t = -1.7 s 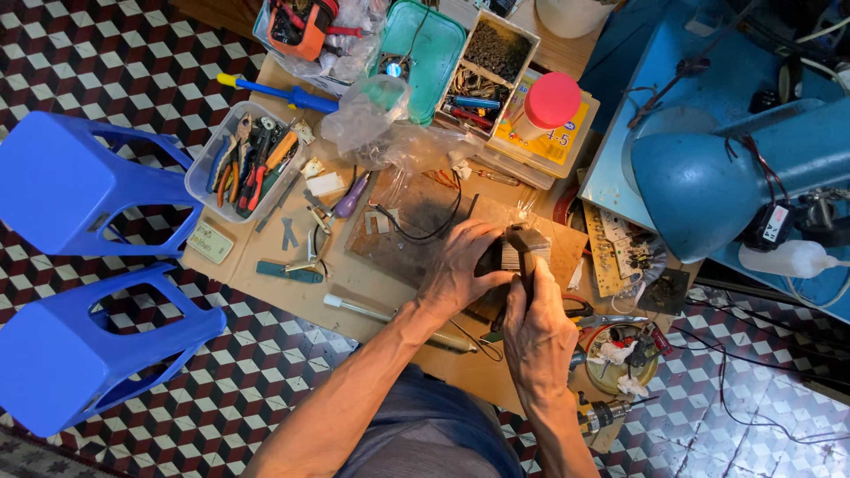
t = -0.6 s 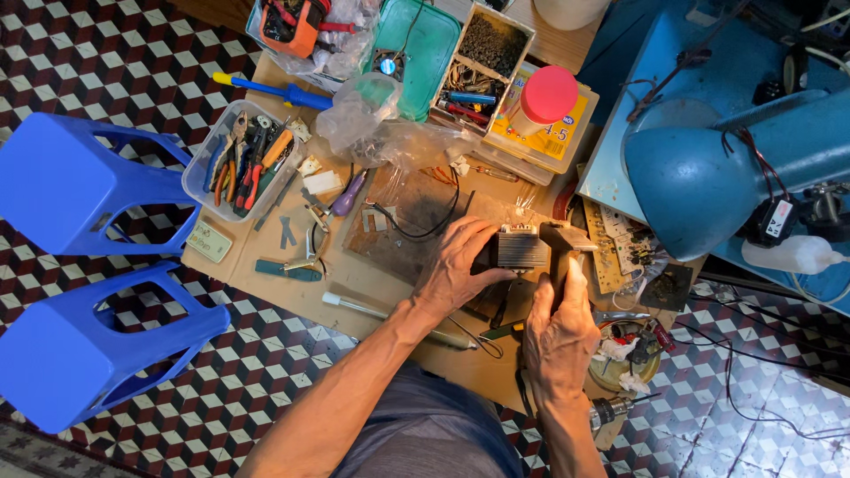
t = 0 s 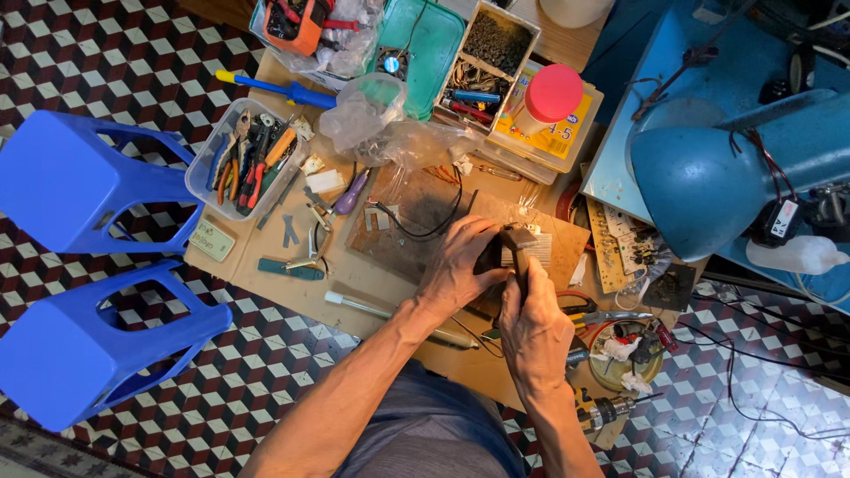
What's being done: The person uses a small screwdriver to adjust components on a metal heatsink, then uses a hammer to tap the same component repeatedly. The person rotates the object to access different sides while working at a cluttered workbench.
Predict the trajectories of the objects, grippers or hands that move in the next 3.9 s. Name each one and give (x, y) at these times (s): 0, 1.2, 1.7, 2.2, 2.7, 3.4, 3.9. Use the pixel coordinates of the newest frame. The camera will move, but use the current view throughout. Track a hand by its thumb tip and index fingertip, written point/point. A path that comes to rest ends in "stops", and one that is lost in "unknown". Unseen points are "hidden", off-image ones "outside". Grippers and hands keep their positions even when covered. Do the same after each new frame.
hammer with wooden handle: (522, 256) (555, 275) (593, 295) (546, 261) (539, 258) (538, 260) (560, 261)
left hand: (511, 277)/(499, 227) (495, 267)/(500, 232) (522, 265)/(529, 235) (504, 273)/(499, 231) (503, 275)/(498, 229) (503, 278)/(498, 232) (502, 279)/(506, 237)
right hand: (518, 281)/(533, 254) (542, 296)/(553, 278) (577, 308)/(585, 300) (540, 288)/(560, 262) (530, 287)/(552, 260) (532, 288)/(550, 263) (545, 287)/(564, 261)

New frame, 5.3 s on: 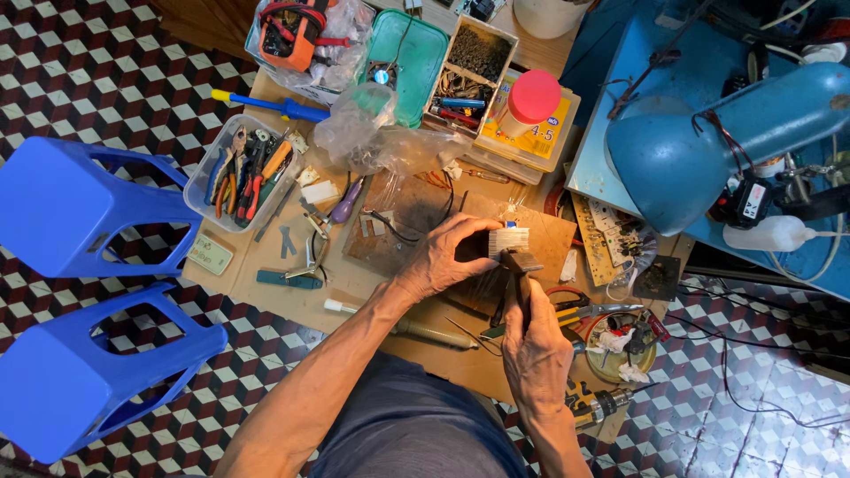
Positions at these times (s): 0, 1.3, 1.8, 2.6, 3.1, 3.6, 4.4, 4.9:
hammer with wooden handle: (522, 279) (548, 258) (543, 244) (506, 232) (545, 264) (577, 292) (582, 302) (587, 298)
small ribbed metal transformer block: (506, 243) (507, 226) (503, 227) (485, 226) (506, 229) (510, 230) (537, 226) (537, 225)
left hand: (490, 266)/(493, 226) (490, 246)/(487, 204) (488, 245)/(485, 209) (487, 246)/(478, 202) (476, 245)/(487, 206) (485, 249)/(492, 206) (537, 246)/(538, 238) (540, 255)/(538, 248)
right hand: (518, 305)/(534, 277) (534, 283)/(554, 257) (535, 270)/(551, 248) (497, 257)/(508, 232) (533, 287)/(545, 271) (561, 308)/(559, 305) (568, 316)/(564, 314) (574, 312)/(569, 310)

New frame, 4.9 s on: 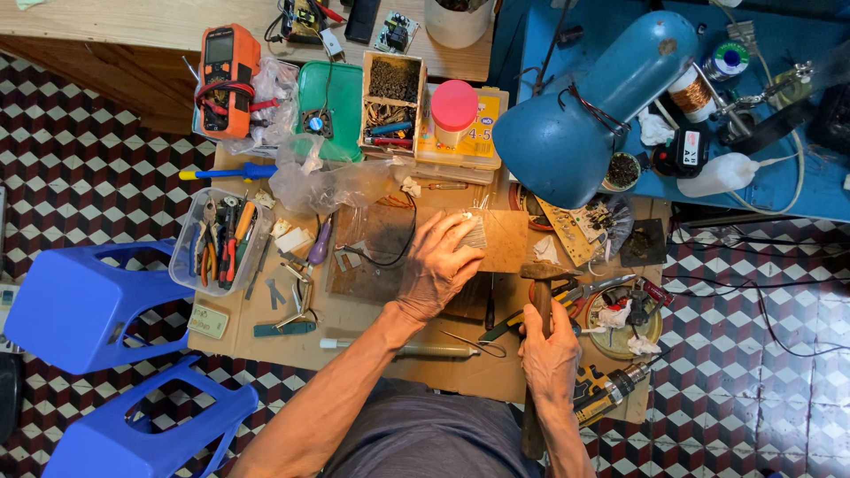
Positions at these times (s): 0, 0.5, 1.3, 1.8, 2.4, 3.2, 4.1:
hammer with wooden handle: (542, 291) (538, 291) (526, 299) (505, 261) (478, 249) (482, 235) (464, 248)
small ribbed metal transformer block: (470, 234) (457, 237) (442, 244) (457, 243) (450, 247) (451, 243) (442, 246)
left hand: (479, 261)/(476, 255) (446, 279)/(430, 234) (438, 259)/(433, 229) (452, 265)/(442, 228) (451, 265)/(439, 231) stops
right hand: (530, 308)/(529, 306) (525, 310)/(526, 307) (511, 320)/(512, 318) (499, 293)/(511, 267) (475, 277)/(488, 250) (479, 265)/(490, 241) (462, 276)/(470, 251)

